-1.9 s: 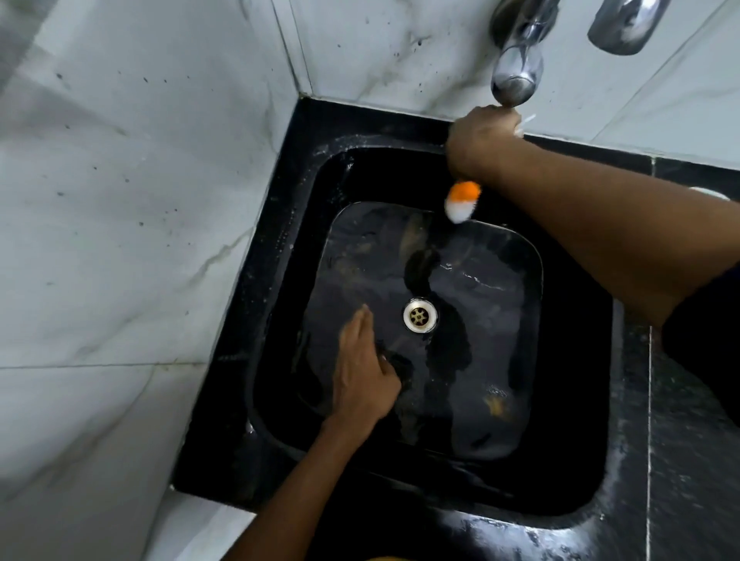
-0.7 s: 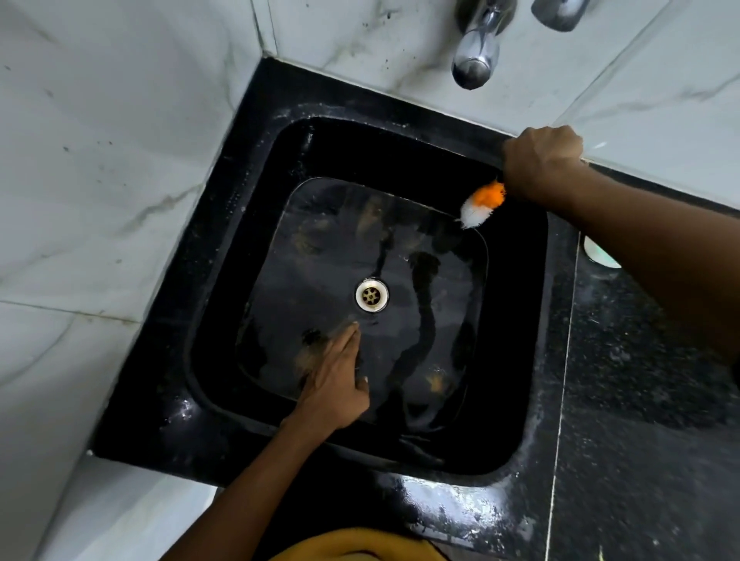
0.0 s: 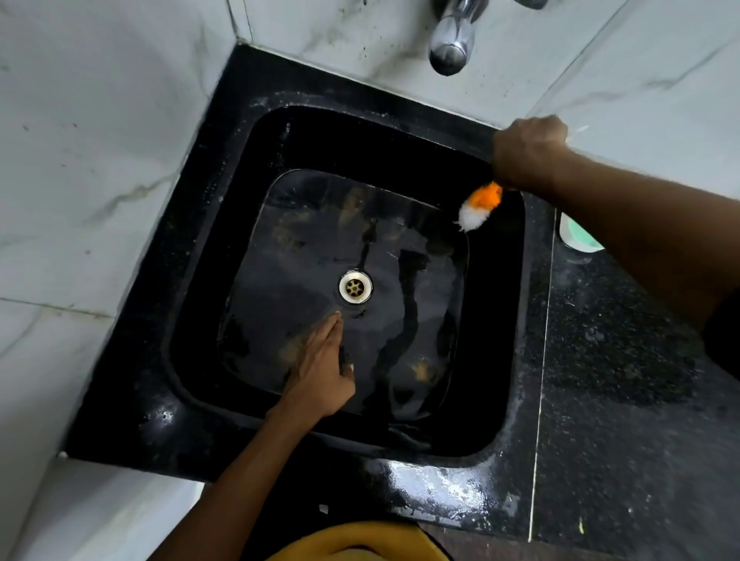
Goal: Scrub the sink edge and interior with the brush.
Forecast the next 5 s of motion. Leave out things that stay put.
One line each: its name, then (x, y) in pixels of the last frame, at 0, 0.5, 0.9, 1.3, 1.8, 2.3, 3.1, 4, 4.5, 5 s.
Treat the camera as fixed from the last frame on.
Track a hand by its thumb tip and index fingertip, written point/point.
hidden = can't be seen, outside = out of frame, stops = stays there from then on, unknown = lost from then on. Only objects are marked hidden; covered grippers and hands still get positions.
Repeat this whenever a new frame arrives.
orange and white scrub brush: (488, 196) (494, 246) (487, 299) (493, 279) (475, 401) (484, 301) (488, 380) (289, 393) (347, 412) (285, 397)
left hand: (350, 360)/(336, 310) (350, 362)/(335, 313) (350, 363)/(335, 314) (351, 364)/(336, 315) (350, 365)/(336, 316) (351, 367)/(338, 316) (351, 367)/(337, 317) (273, 381)/(267, 365) (217, 377)/(225, 336) (204, 359)/(201, 323)
right hand: (509, 165)/(509, 154) (531, 231)/(532, 230) (533, 274)/(533, 268) (519, 269)/(517, 266) (508, 378)/(505, 363) (518, 293)/(523, 286) (443, 415)/(446, 421) (308, 405)/(306, 395) (367, 415)/(345, 407) (309, 400)/(296, 393)

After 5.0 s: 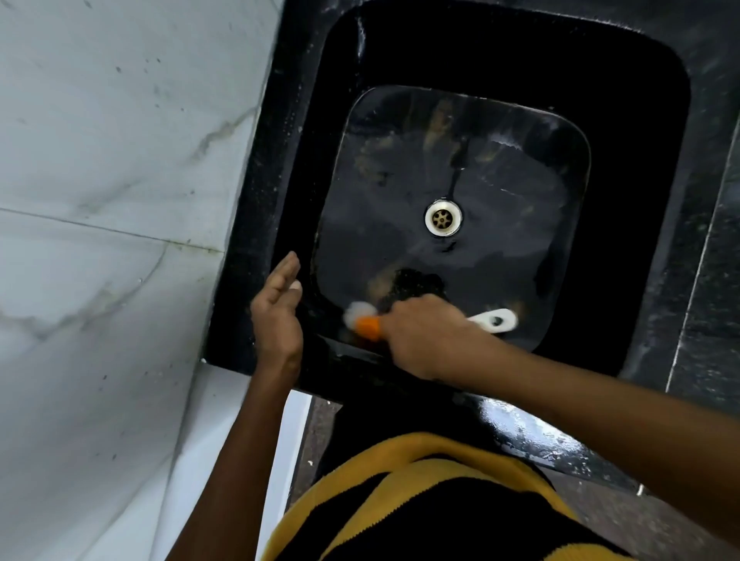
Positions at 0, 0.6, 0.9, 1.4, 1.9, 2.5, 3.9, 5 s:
orange and white scrub brush: (371, 327) (508, 365) (349, 308) (367, 240) (384, 190) (349, 177) (393, 200) (440, 176)
left hand: (298, 290)/(292, 257) (353, 307)/(332, 275) (324, 273)/(304, 257) (333, 279)/(295, 252) (317, 273)/(310, 227) (308, 275)/(312, 228) (303, 274)/(304, 222) (306, 274)/(304, 222)
right hand: (394, 331)/(381, 325) (528, 372)/(516, 366) (373, 316)/(372, 308) (406, 252)/(412, 257) (414, 200)/(422, 204) (351, 207)/(359, 212) (426, 215)/(431, 220) (467, 205)/(472, 205)

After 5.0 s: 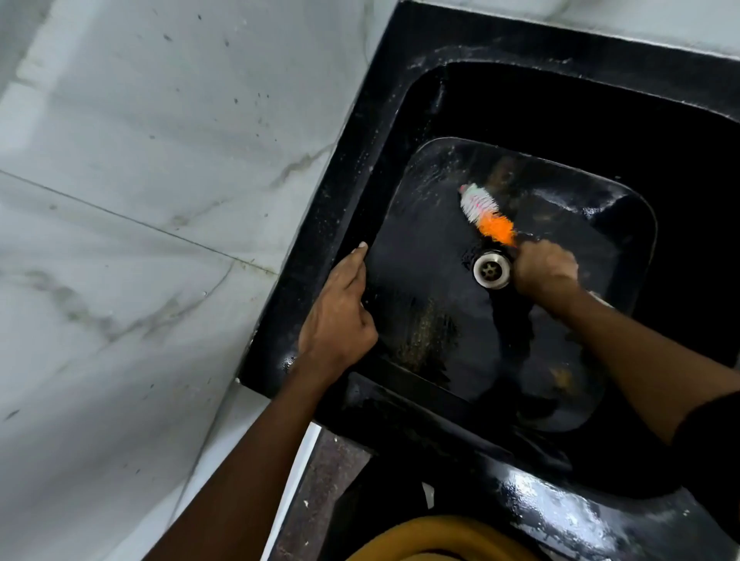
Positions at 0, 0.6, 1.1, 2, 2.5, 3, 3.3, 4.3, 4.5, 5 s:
orange and white scrub brush: (497, 229) (438, 219) (449, 188) (609, 247) (536, 171) (571, 185) (470, 210) (512, 245) (569, 224) (496, 156)
left hand: (354, 308)/(360, 256) (369, 269)/(379, 221) (396, 191)/(413, 141) (405, 193)/(418, 132) (406, 190)/(416, 135) (405, 191)/(416, 134) (403, 192)/(417, 134) (469, 344)/(486, 292) (470, 346)/(485, 292) (470, 337)/(475, 282)
right hand: (523, 261)/(527, 262) (467, 234)/(466, 232) (471, 212)/(471, 209) (566, 278)/(583, 285) (567, 182)/(567, 192) (608, 197)/(609, 205) (504, 215)/(497, 218) (534, 275)/(536, 272) (569, 265)/(575, 259) (532, 162)/(527, 163)

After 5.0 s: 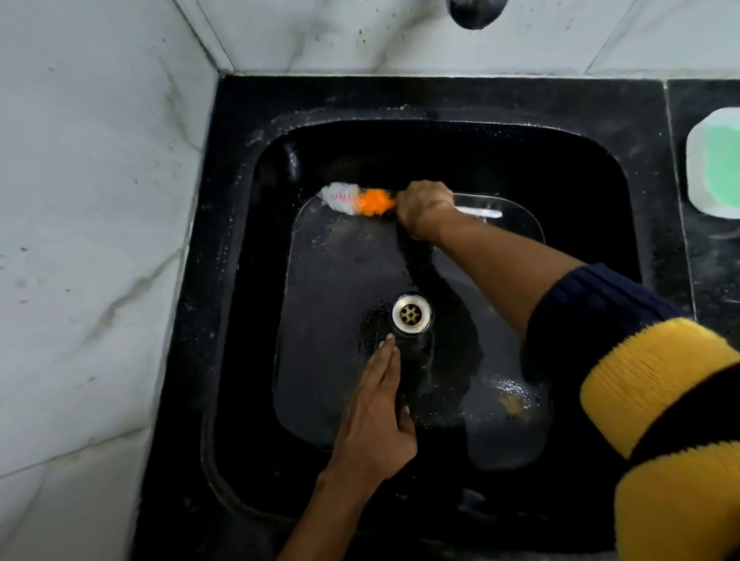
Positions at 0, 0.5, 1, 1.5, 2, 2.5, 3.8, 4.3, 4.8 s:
orange and white scrub brush: (376, 202) (490, 249) (388, 225) (367, 224) (471, 246) (494, 246) (461, 306) (509, 258) (498, 293)
left hand: (406, 406)/(392, 343) (407, 401)/(391, 340) (401, 396)/(379, 333) (388, 394)/(365, 333) (402, 399)/(384, 337) (406, 403)/(393, 339) (410, 409)/(401, 343) stops
right hand: (411, 202)/(408, 200) (497, 288)/(507, 280) (424, 251)/(419, 237) (398, 228)/(397, 231) (470, 284)/(474, 283) (499, 285)/(488, 278) (465, 338)/(462, 340) (512, 294)/(503, 292) unknown

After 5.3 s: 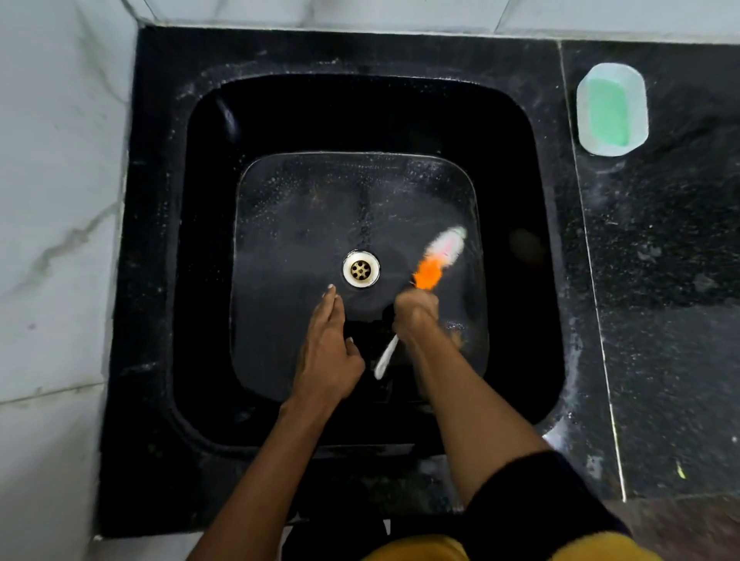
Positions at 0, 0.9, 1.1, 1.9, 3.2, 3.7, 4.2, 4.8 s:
orange and white scrub brush: (429, 273) (385, 287) (446, 239) (442, 327) (478, 270) (478, 306) (481, 339) (364, 393)
left hand: (346, 341)/(334, 291) (342, 341)/(329, 296) (341, 336)/(326, 294) (339, 338)/(325, 294) (346, 339)/(325, 293) (344, 342)/(325, 296) (356, 383)/(340, 378) (348, 370)/(335, 372)
right hand: (398, 297)/(397, 294) (399, 315)/(402, 319) (458, 269)/(469, 260) (435, 290)/(430, 286) (469, 242)/(464, 233) (464, 283)/(459, 272) (506, 317)/(496, 312) (392, 400)/(391, 388)

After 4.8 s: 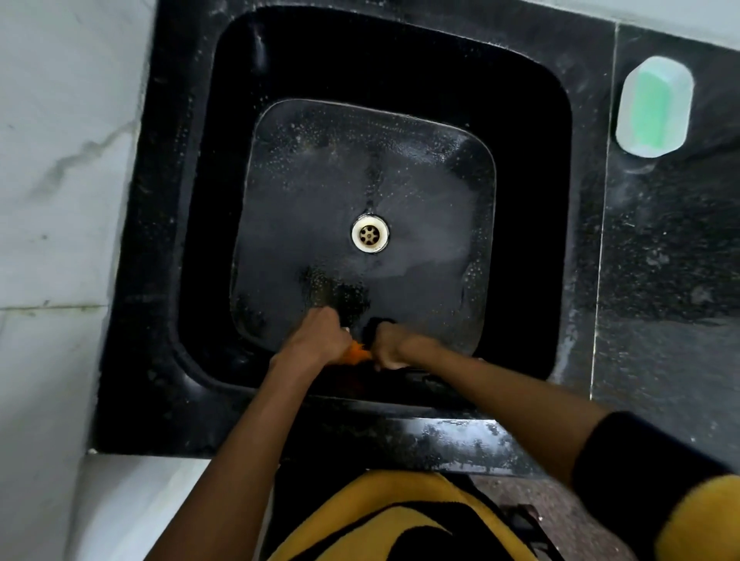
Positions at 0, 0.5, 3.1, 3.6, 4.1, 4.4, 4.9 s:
orange and white scrub brush: (357, 354) (356, 316) hidden hidden (397, 310) (365, 271) (459, 256)
left hand: (346, 330)/(333, 331) (334, 316)/(328, 315) (328, 295)/(319, 267) (331, 301)/(323, 275) (329, 298)/(322, 275) (328, 301)/(327, 298) (337, 301)/(327, 273)
right hand: (384, 364)/(384, 353) (378, 339)/(382, 331) unknown

